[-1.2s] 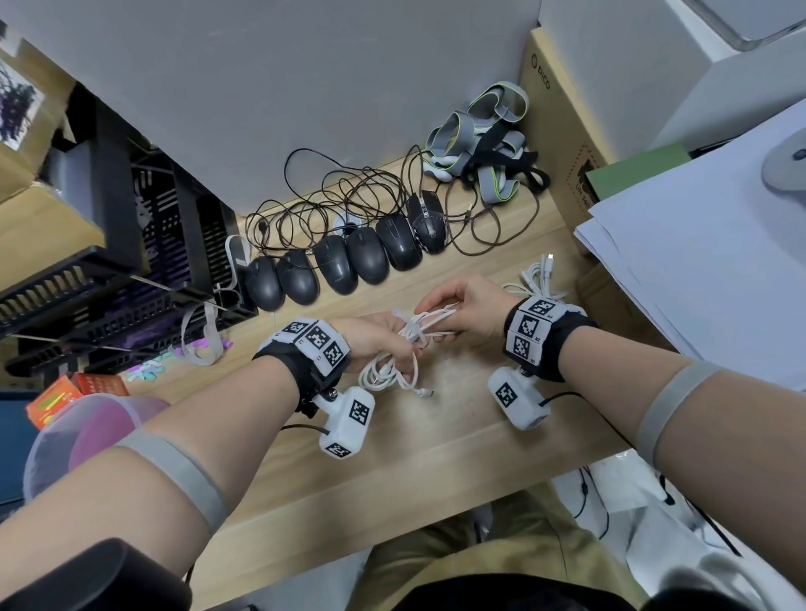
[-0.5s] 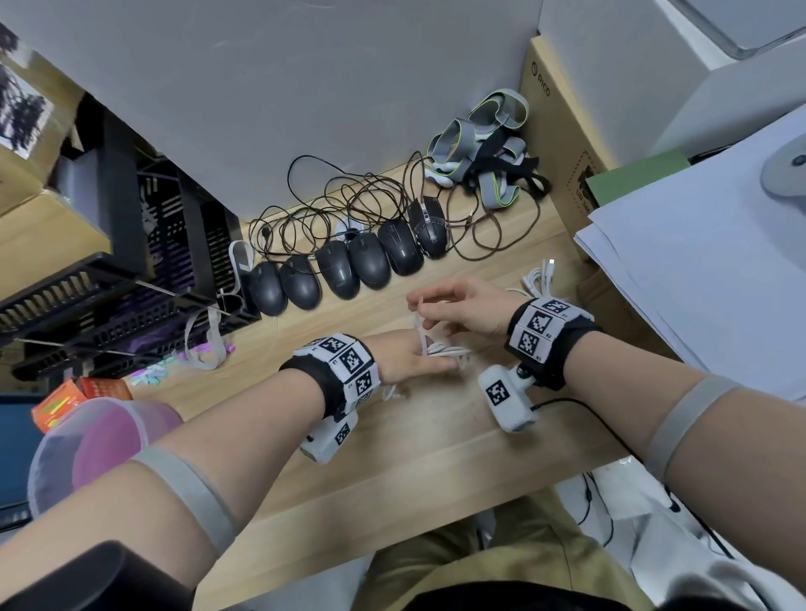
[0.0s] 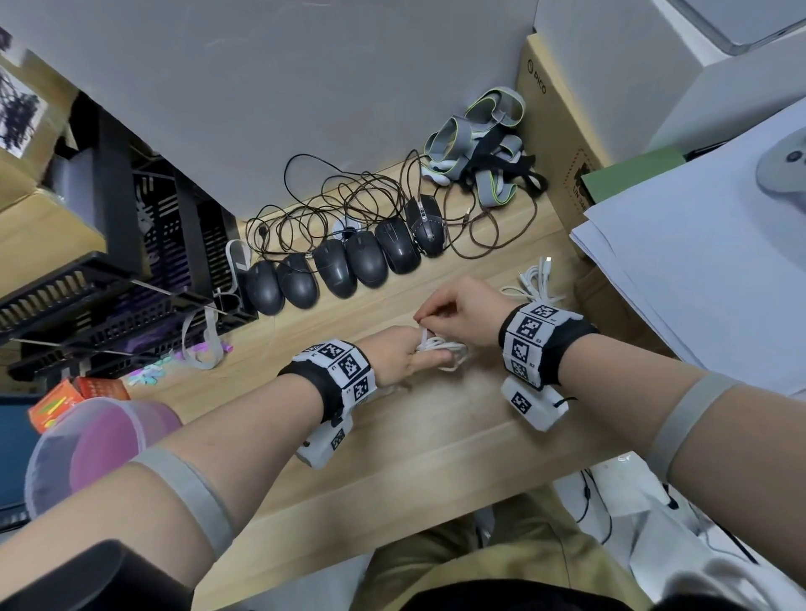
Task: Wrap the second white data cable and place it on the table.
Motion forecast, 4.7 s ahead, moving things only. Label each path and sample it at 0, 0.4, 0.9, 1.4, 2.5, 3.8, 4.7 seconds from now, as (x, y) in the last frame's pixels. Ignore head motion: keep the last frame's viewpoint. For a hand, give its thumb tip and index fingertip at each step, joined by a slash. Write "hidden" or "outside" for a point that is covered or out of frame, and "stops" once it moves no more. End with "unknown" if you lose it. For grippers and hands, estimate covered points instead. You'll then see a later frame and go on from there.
left hand: (457, 355)/(442, 364) (450, 364)/(434, 366) (457, 351)/(461, 354) (442, 352)/(440, 358) (436, 349)/(433, 354) (447, 351)/(442, 354) (452, 357)/(433, 371)
right hand: (425, 319)/(417, 320) (424, 322)/(420, 322) (417, 320)/(408, 316) (413, 319)/(418, 320) (412, 321)/(418, 318) (410, 312)/(410, 305) (414, 294)/(419, 300)

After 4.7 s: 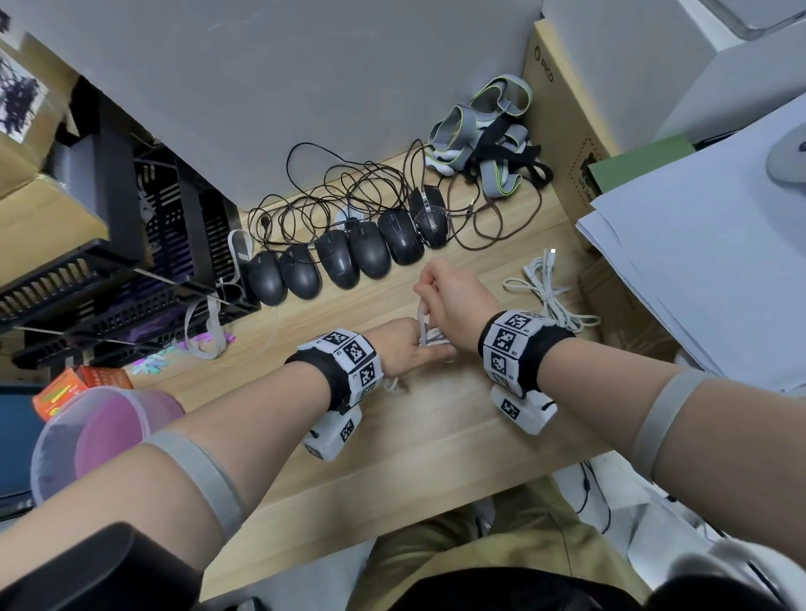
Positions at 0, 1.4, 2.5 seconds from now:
coiled white data cable: (431, 336) (437, 337) (443, 348)
left hand: (455, 348)/(436, 362) (426, 308)/(436, 318) (446, 328)/(440, 356)
right hand: (418, 285)/(423, 291) (426, 304)/(425, 300) (436, 240)/(432, 245)

